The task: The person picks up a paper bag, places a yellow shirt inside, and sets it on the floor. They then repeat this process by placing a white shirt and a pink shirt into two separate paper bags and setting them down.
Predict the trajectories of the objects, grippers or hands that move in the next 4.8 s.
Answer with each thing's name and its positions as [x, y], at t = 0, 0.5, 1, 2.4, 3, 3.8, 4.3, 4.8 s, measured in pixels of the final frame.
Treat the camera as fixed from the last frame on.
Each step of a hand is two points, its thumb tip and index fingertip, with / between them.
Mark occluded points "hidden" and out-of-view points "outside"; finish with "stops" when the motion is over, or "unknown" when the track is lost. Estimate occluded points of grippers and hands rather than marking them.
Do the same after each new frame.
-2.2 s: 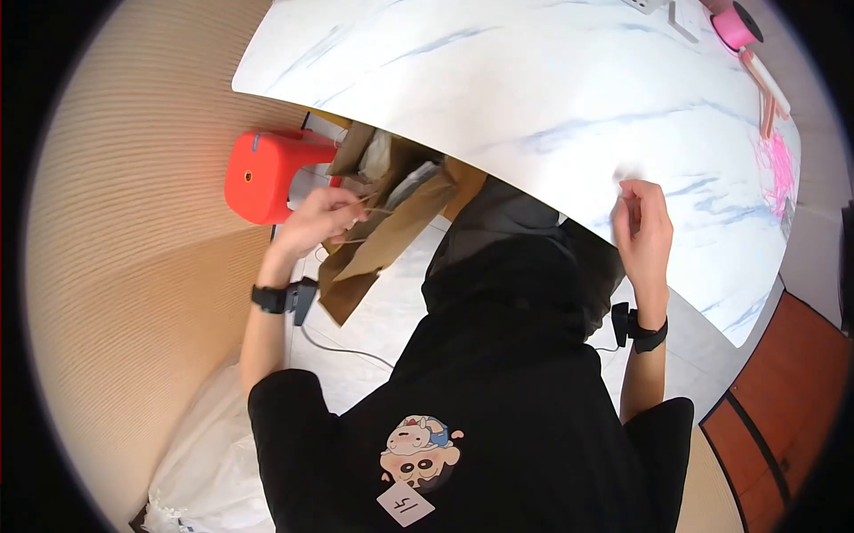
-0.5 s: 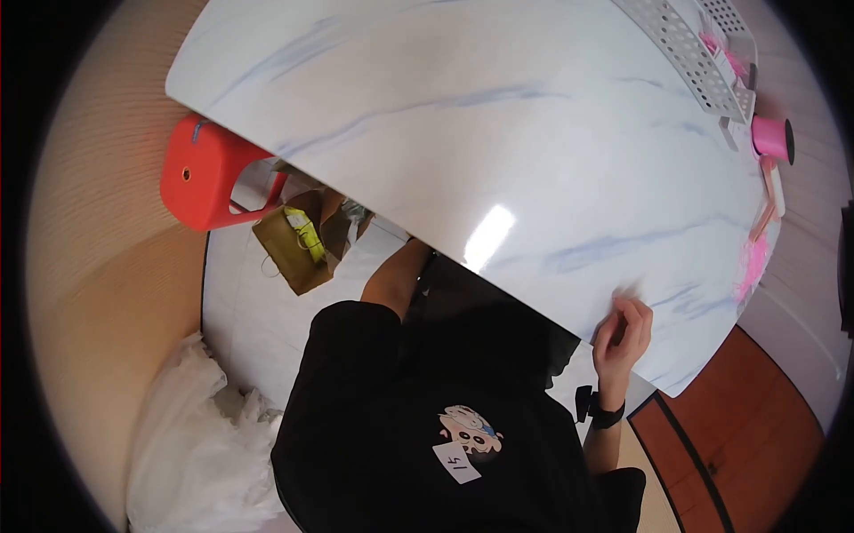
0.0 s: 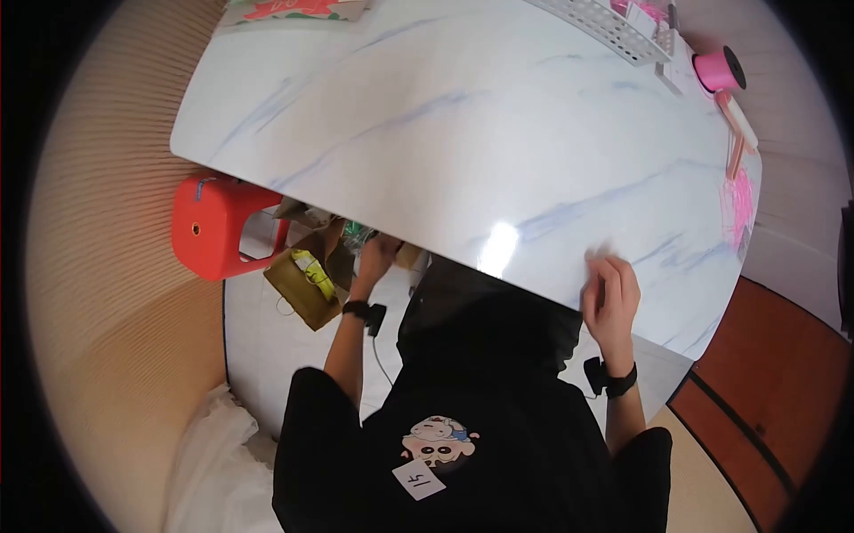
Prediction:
brown paper bag: [407, 255] [290, 392] outside [687, 237] [784, 270] [734, 235] [723, 234] [724, 235]
left hand: [392, 242]/[394, 235] [206, 439]/[213, 423] unknown
right hand: [598, 279]/[597, 261] [606, 296]/[608, 284] [691, 493]/outside [721, 284]/[730, 290] [716, 343]/[720, 349] [705, 249]/[706, 236] [690, 263]/[691, 246] [691, 275]/[691, 255]

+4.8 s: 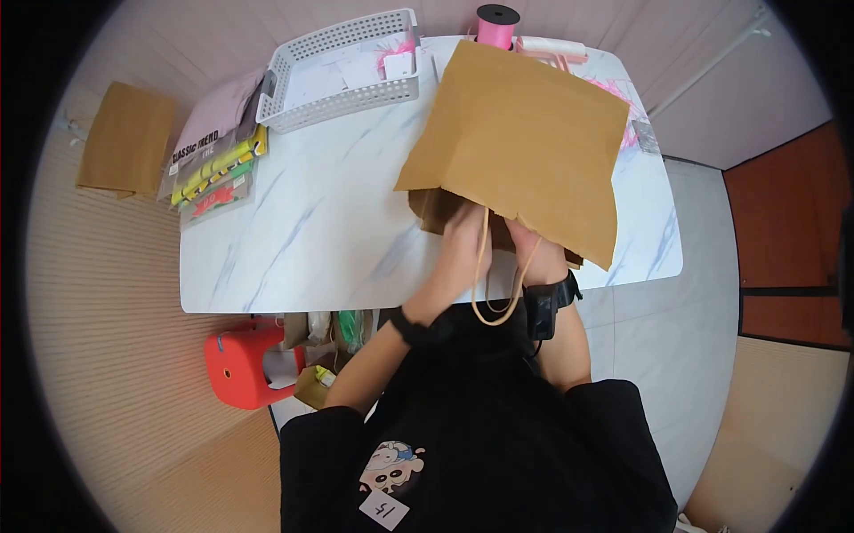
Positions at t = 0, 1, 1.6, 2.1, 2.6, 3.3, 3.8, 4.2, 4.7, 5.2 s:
brown paper bag: [518, 153] [517, 160] [502, 163] [473, 173] [481, 148] [476, 150] [478, 170] [495, 182] [503, 190] [509, 200]
pink shirt in plastic packaging: [218, 117] [218, 117] [218, 117] [218, 117] [214, 120] [237, 216] [287, 258] [279, 258] [277, 267] [255, 294]
left hand: [479, 230]/[488, 213] [464, 173]/[478, 152] [479, 171]/[510, 155] [232, 193]/[234, 186] [196, 146]/[198, 145] [275, 265]/[284, 256] [224, 229]/[216, 231] [221, 219]/[223, 218] [233, 282]/[235, 284] [230, 329]/[225, 305]
right hand: [505, 208]/[504, 194] [543, 303]/[541, 273] [580, 243]/[563, 197] [582, 172]/[569, 153] [581, 180]/[570, 158] [579, 170]/[561, 147] [579, 158]/[584, 153] [586, 126]/[597, 122] [602, 125]/[609, 117] [586, 116]/[594, 110]

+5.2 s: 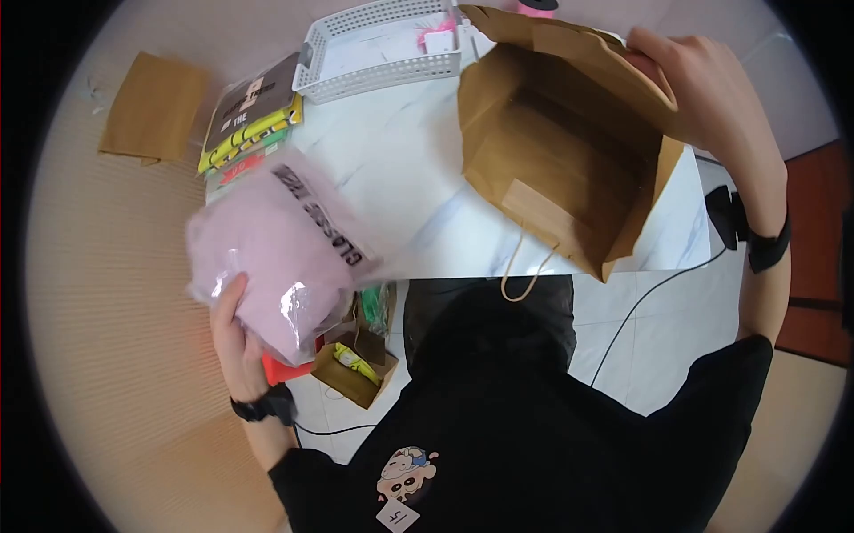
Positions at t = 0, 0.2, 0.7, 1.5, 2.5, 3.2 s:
brown paper bag: [567, 140] [576, 159] [601, 141] [532, 165] [439, 318] [301, 347]
pink shirt in plastic packaging: [278, 253] [272, 223] [504, 183] [520, 184] [367, 209] hidden
left hand: [247, 284]/[245, 261] [266, 335]/[247, 303] [521, 238]/[516, 216] [470, 281]/[475, 283] outside [235, 387]/[237, 387]
right hand: [638, 61]/[645, 56] [656, 69]/[653, 58] [625, 75]/[614, 62] [565, 129]/[570, 117] [455, 111]/[426, 81] [534, 200]/[512, 177]

